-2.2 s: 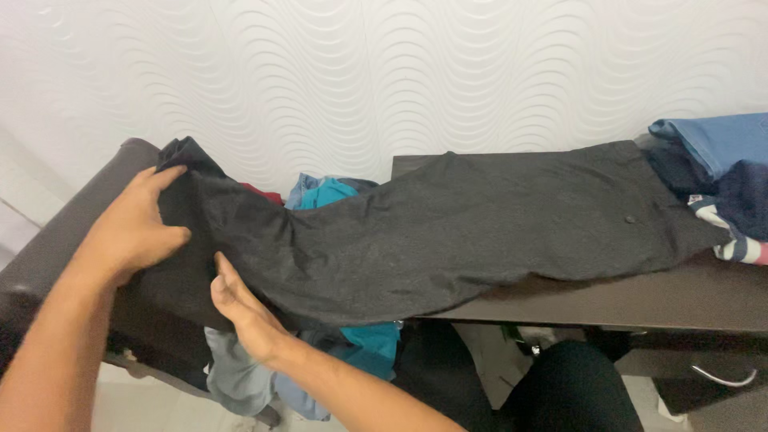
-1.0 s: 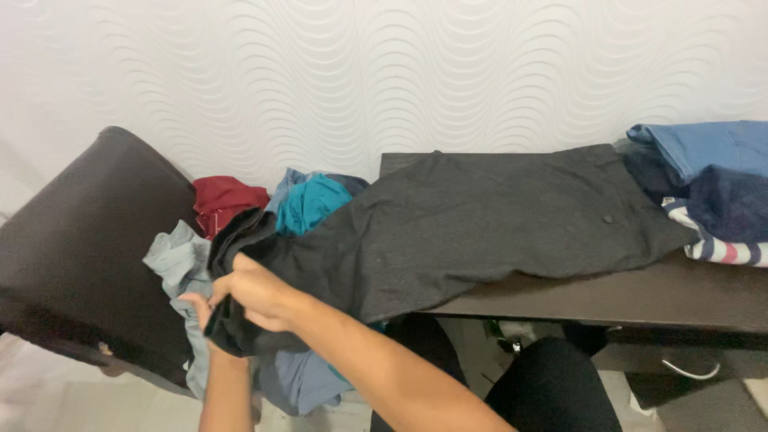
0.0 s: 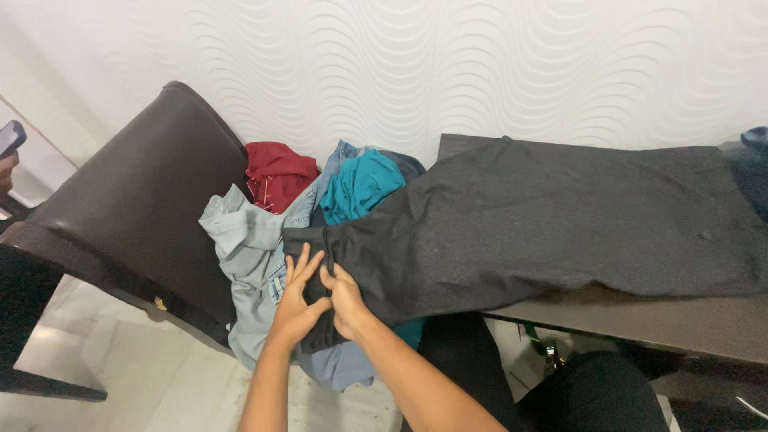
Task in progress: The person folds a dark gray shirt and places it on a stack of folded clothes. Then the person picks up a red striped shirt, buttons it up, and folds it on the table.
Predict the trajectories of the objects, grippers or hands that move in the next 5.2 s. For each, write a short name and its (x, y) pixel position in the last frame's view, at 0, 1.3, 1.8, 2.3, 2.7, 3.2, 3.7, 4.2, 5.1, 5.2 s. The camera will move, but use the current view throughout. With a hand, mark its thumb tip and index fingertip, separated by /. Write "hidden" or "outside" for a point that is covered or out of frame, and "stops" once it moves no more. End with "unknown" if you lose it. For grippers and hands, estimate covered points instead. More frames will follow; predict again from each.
dark gray trousers: (510, 222) (543, 222) (555, 222) (586, 226) (601, 232) (598, 230) (603, 227) (585, 229) (627, 236) (628, 234)
left hand: (329, 303)/(324, 254) (314, 251)/(363, 255) (357, 280)/(352, 243) (433, 209)/(408, 174) (485, 213)/(488, 188) (511, 242)/(480, 199) (469, 230)/(460, 199) (425, 185)/(421, 205) (580, 245)/(566, 212) (582, 244)/(563, 206)
right hand: (323, 266)/(315, 259) (377, 232)/(372, 216) (397, 250)/(407, 207) (446, 187)/(421, 192) (486, 242)/(478, 236) (510, 295)/(523, 246) (479, 250)/(493, 219) (470, 240)/(468, 221) (587, 314)/(604, 257) (592, 322)/(604, 264)

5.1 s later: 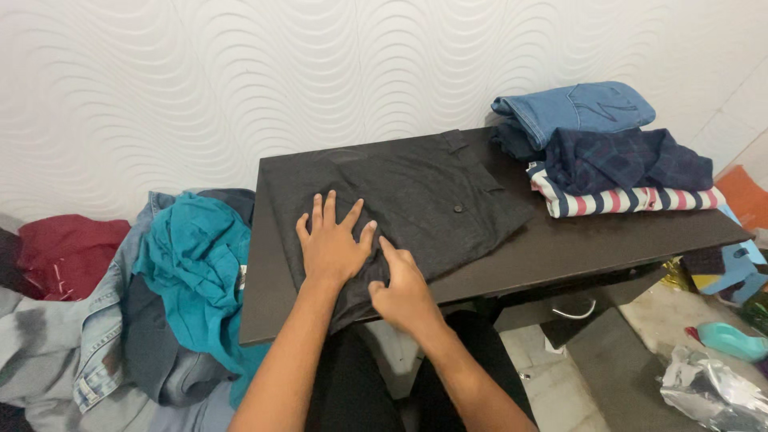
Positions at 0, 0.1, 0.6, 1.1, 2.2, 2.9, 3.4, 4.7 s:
dark gray trousers: (396, 210) (395, 209) (387, 213) (407, 206) (410, 200) (409, 200) (407, 210) (407, 234)
left hand: (371, 227)/(357, 204) (372, 226)/(352, 198) (300, 211)/(277, 223) (408, 209)/(407, 193) (337, 213)/(337, 177) (350, 197)/(346, 173) (318, 208)/(341, 174) (331, 226)/(327, 221)
right hand: (376, 283)/(380, 232) (380, 288)/(378, 238) (347, 203)/(345, 201) (446, 190)/(409, 200) (440, 302)/(462, 217) (484, 267)/(461, 237) (503, 261)/(488, 228) (492, 257)/(506, 246)

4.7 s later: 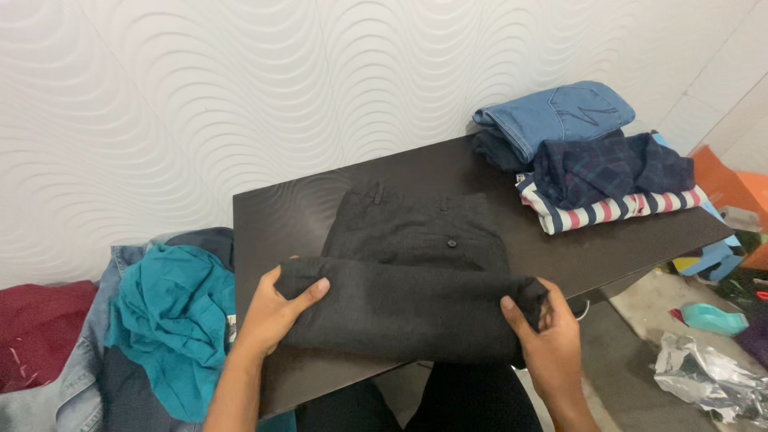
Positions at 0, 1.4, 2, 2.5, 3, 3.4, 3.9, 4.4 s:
dark gray trousers: (410, 286) (414, 229) (412, 219) (413, 232) (430, 250) (462, 242) (598, 83) (568, 97)
left hand: (324, 287)/(317, 275) (330, 205)/(323, 201) (338, 205)/(331, 190) (393, 213)/(384, 191) (384, 250)/(361, 230) (403, 244)/(402, 235) (557, 85)/(523, 93) (504, 105)/(488, 118)
right hand: (505, 304)/(516, 287) (511, 219)/(517, 209) (477, 217)/(503, 189) (418, 221)/(429, 198) (462, 247)/(461, 211) (513, 249)/(493, 234) (639, 64)/(643, 12) (579, 98)/(574, 87)

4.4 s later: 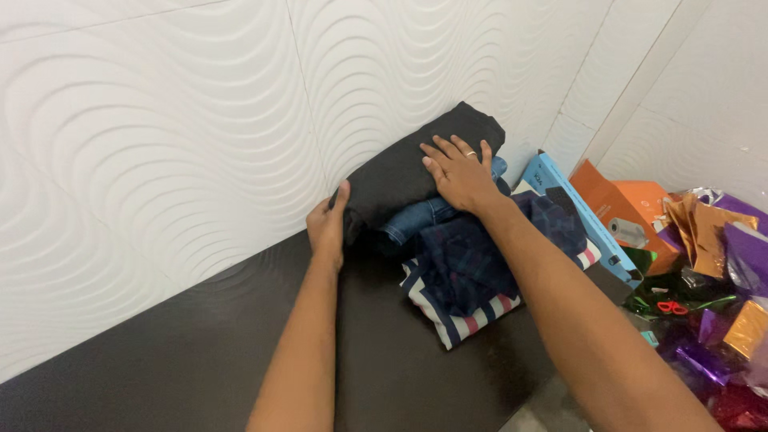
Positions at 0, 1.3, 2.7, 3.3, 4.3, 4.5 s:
dark gray trousers: (414, 168) (366, 182) stops
left hand: (346, 186)/(341, 192) outside outside outside unknown
right hand: (430, 164)/(426, 148) outside/(107, 429) outside (104, 431)/(109, 426) outside/(101, 431) (86, 430)/(96, 420)

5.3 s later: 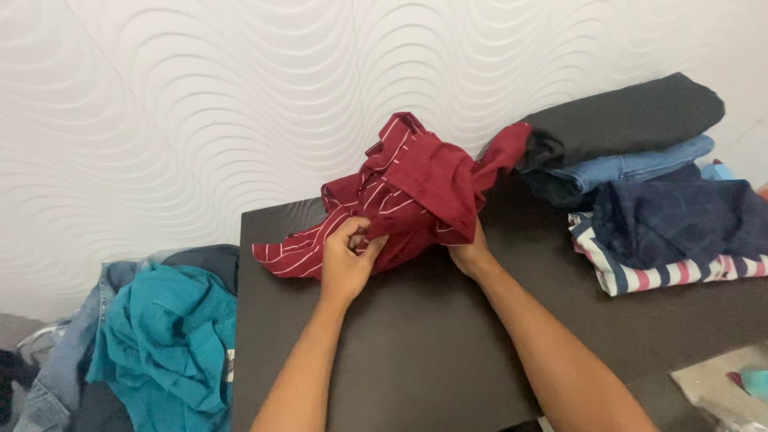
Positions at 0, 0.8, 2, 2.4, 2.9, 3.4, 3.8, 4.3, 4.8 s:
red striped shirt: (402, 198) (376, 202) (402, 235) (408, 236) (418, 205) (417, 201) (407, 210) (418, 205) (419, 212)
left hand: (386, 237)/(376, 229) (405, 244)/(394, 240) (375, 254)/(362, 237) (388, 291)/(422, 268) (361, 228)/(364, 209) (374, 235)/(369, 214) (325, 212)/(257, 190) (299, 215)/(271, 203) (311, 228)/(299, 222)
right hand: (442, 206)/(444, 184) (476, 177)/(481, 165) (502, 184)/(493, 176) (460, 228)/(465, 190) (492, 191)/(503, 166) (437, 213)/(440, 210) (505, 178)/(501, 172) (495, 196)/(521, 153) (490, 194)/(500, 172)

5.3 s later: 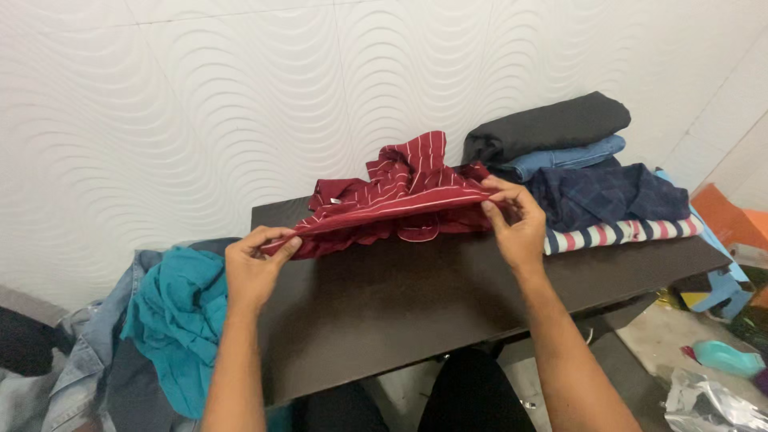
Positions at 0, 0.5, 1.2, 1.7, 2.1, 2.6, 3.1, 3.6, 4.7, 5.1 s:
red striped shirt: (390, 204) (433, 399) (399, 284) (388, 297) (388, 297) (394, 309) stops
left hand: (298, 239)/(293, 234) outside (300, 161)/(292, 171) (346, 235)/(332, 220) (336, 220)/(332, 213) (375, 243)/(369, 242) (374, 230)/(371, 221) (378, 234)/(374, 227) (378, 226)/(375, 221) (378, 226)/(377, 222)
right hand: (483, 203)/(491, 198) outside (459, 142)/(466, 140) (426, 209)/(433, 189) (407, 204)/(410, 189) (403, 228)/(390, 212) (386, 229)/(382, 217) (391, 227)/(385, 216) stops

